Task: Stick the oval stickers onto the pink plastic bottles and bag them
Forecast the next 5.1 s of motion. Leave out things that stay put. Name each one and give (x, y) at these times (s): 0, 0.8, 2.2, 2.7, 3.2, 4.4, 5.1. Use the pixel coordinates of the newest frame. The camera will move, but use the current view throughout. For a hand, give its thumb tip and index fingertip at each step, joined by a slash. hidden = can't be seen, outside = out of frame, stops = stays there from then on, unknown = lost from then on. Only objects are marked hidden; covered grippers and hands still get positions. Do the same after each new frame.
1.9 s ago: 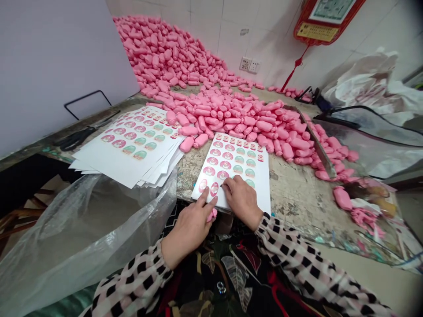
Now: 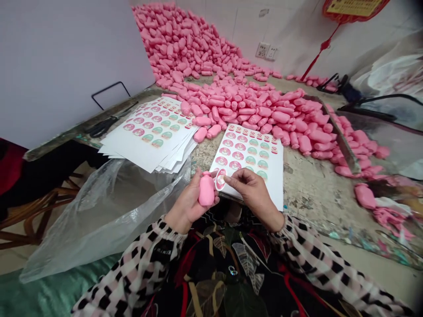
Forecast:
pink oval sticker: (220, 180) (214, 191) hidden hidden hidden hidden hidden
pink plastic bottle: hidden hidden hidden (241, 211) (214, 198) (219, 198) (218, 198)
left hand: (203, 168)/(215, 172) (211, 169)/(226, 173) unknown
right hand: (228, 177)/(233, 182) (219, 189)/(224, 192) (293, 142)/(298, 140) (258, 210)/(254, 202) (227, 171)/(226, 171) (220, 172)/(224, 177) (221, 169)/(229, 170)

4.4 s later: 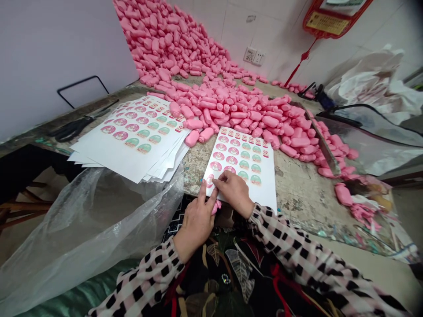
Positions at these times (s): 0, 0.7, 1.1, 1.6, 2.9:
pink plastic bottle: (215, 207) (215, 206) (196, 210) (206, 204) (121, 201)
pink oval sticker: (210, 180) (214, 176) (216, 178) (209, 204) hidden
left hand: (212, 209)/(218, 188) (212, 208)/(218, 189) (199, 194)/(203, 190) (202, 182)/(215, 188) (138, 206)/(135, 197)
right hand: (216, 179)/(220, 184) (218, 177)/(226, 177) (222, 181)/(228, 183) (218, 204)/(222, 203) (246, 214)/(243, 193)

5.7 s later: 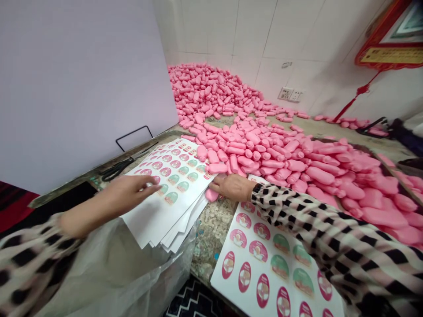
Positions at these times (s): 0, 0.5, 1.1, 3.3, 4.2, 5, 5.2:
pink plastic bottle: (212, 194) (245, 194) hidden hidden hidden hidden hidden
pink plastic bottle: (217, 168) (219, 167) (214, 159) hidden hidden hidden hidden
left hand: (162, 188)/(157, 189) (222, 175)/(222, 162) (217, 167)/(217, 156) (316, 187)/(304, 171) (285, 178)/(283, 153) (340, 217)/(345, 211) (370, 232)/(374, 224)
right hand: (223, 191)/(214, 189) (261, 195)/(247, 190) (292, 200)/(289, 189) (359, 237)/(371, 211) (321, 203)/(316, 183) (376, 233)/(366, 214) (393, 257)/(383, 235)

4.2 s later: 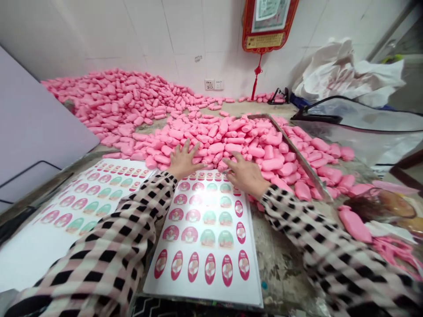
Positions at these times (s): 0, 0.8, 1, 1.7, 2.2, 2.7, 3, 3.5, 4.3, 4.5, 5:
pink plastic bottle: hidden hidden hidden (207, 238) (175, 287) (181, 267) (208, 283) (223, 232) (236, 226) stops
pink plastic bottle: hidden hidden hidden (212, 213) (213, 203) (198, 195) stops
left hand: (205, 164)/(198, 142) (248, 178)/(252, 172) (264, 181)/(267, 174) (198, 215)/(219, 218) (182, 266)/(191, 251) (196, 274)/(200, 251) (228, 279)/(232, 272) (234, 241)/(231, 234) (243, 234)/(245, 217) (240, 234)/(244, 219) (242, 235)/(244, 221)
right hand: (228, 174)/(223, 159) (265, 180)/(261, 169) (273, 193)/(269, 179) (226, 237)/(219, 231) (219, 223)/(220, 213) (205, 221)/(201, 214) (216, 260)/(214, 247) (258, 211)/(254, 209) (250, 207)/(249, 206) stops

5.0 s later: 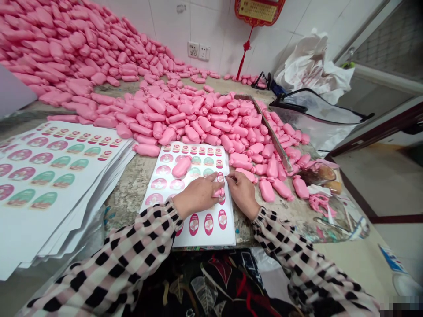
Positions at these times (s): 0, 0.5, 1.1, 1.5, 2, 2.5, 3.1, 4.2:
pink plastic bottle: (218, 192) (218, 194) (212, 191) (188, 204) (188, 210) (189, 211) (195, 228) hidden
pink oval sticker: (220, 177) (220, 178) (229, 172) (195, 204) (190, 209) (191, 211) (197, 228) hidden
left hand: (223, 198)/(225, 188) (220, 203)/(228, 190) (221, 197)/(223, 182) (180, 182)/(195, 188) (180, 186)/(197, 194) (183, 189)/(199, 198) (198, 212)/(211, 211) unknown
right hand: (230, 178)/(228, 178) (226, 175)/(228, 178) (235, 171)/(236, 173) (201, 204)/(208, 204) (197, 207)/(202, 207) (199, 211)/(202, 210) (198, 214)/(204, 218) (250, 187)/(249, 179)

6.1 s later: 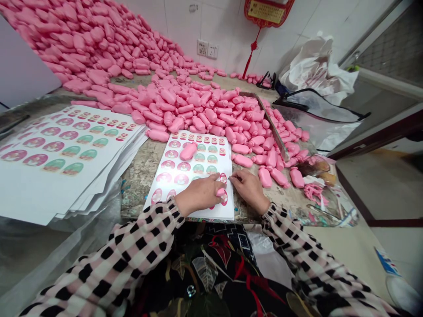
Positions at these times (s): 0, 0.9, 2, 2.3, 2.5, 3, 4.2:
pink plastic bottle: (221, 192) (221, 196) (211, 184) (195, 186) (197, 189) (197, 192) (190, 197)
pink oval sticker: (223, 179) (221, 179) (230, 170) (203, 186) (201, 189) (206, 184) (198, 196)
left hand: (224, 198)/(227, 189) (223, 205)/(229, 190) (222, 188)/(223, 178) (191, 165)/(206, 177) (190, 166)/(210, 176) (198, 171)/(211, 183) (185, 174)/(202, 177)
right hand: (233, 178)/(232, 179) (226, 176)/(230, 180) (235, 170)/(239, 174) (209, 185)/(217, 189) (203, 188)/(212, 192) (210, 186)/(216, 188) (203, 196)/(209, 198)

